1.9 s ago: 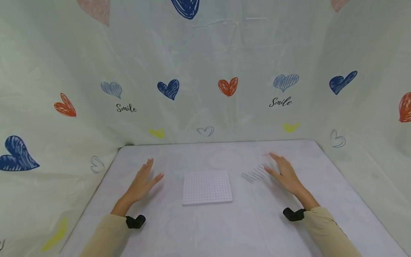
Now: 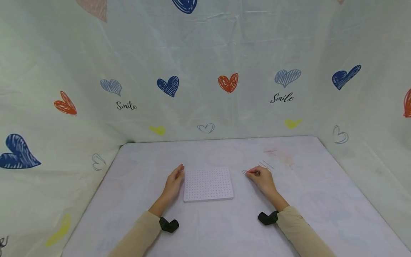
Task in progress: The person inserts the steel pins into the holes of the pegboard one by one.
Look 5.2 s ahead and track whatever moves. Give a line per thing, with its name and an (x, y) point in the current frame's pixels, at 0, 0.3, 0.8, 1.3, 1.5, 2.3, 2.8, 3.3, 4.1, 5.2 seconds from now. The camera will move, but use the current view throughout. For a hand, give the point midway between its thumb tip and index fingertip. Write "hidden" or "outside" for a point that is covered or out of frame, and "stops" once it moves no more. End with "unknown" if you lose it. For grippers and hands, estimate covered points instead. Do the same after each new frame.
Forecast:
thin steel pin: (248, 176) (248, 176) (248, 176) (248, 176) (248, 176) (247, 176) (247, 177) (248, 177) (242, 168) (208, 170)
right hand: (246, 175) (246, 176) (246, 177) (246, 177) (246, 177) (246, 178) (247, 178) (248, 179) (241, 171) (207, 168)

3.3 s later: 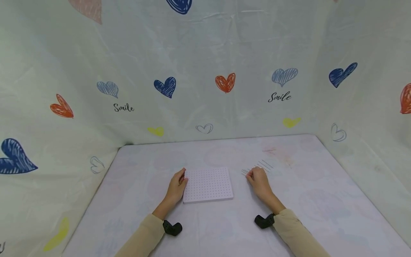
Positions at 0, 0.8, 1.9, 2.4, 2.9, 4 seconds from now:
thin steel pin: (247, 176) (241, 168) (207, 171) (196, 174) (192, 176) (191, 176)
right hand: (247, 179) (240, 171) (206, 169) (194, 173) (190, 175) (190, 177)

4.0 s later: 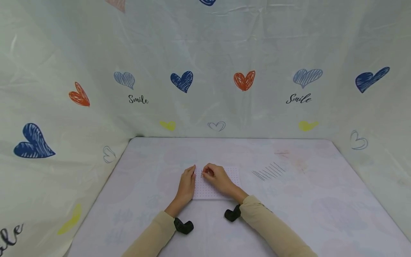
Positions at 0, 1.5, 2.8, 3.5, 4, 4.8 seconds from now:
thin steel pin: (258, 176) (258, 176) (258, 176) (258, 176) (258, 176) (255, 166)
right hand: (201, 175) (251, 167) (258, 178) (258, 178) (258, 177) (255, 170)

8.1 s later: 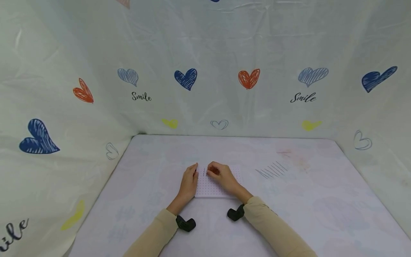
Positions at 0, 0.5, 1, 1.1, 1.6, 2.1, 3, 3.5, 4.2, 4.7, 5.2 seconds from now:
right hand: (205, 173) (205, 174) (211, 171) (214, 170) (228, 167) (242, 166) (259, 169) (261, 173) stops

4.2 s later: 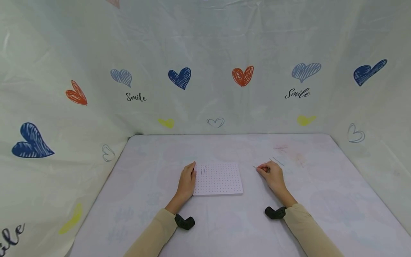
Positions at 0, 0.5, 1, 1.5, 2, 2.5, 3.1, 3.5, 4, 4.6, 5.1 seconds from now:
thin steel pin: (258, 169) (257, 170) (257, 169) (254, 167) (249, 163) (237, 166) (222, 167) (213, 169) (208, 170) stops
right hand: (257, 170) (257, 171) (257, 170) (255, 168) (249, 165) (237, 164) (222, 166) (212, 168) (207, 169) stops

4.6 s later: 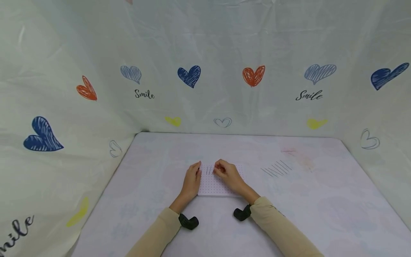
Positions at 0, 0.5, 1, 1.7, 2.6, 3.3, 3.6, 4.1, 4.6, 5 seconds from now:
right hand: (212, 171) (211, 172) (215, 171) (229, 168) (248, 168) (262, 169) (265, 170) (266, 173) stops

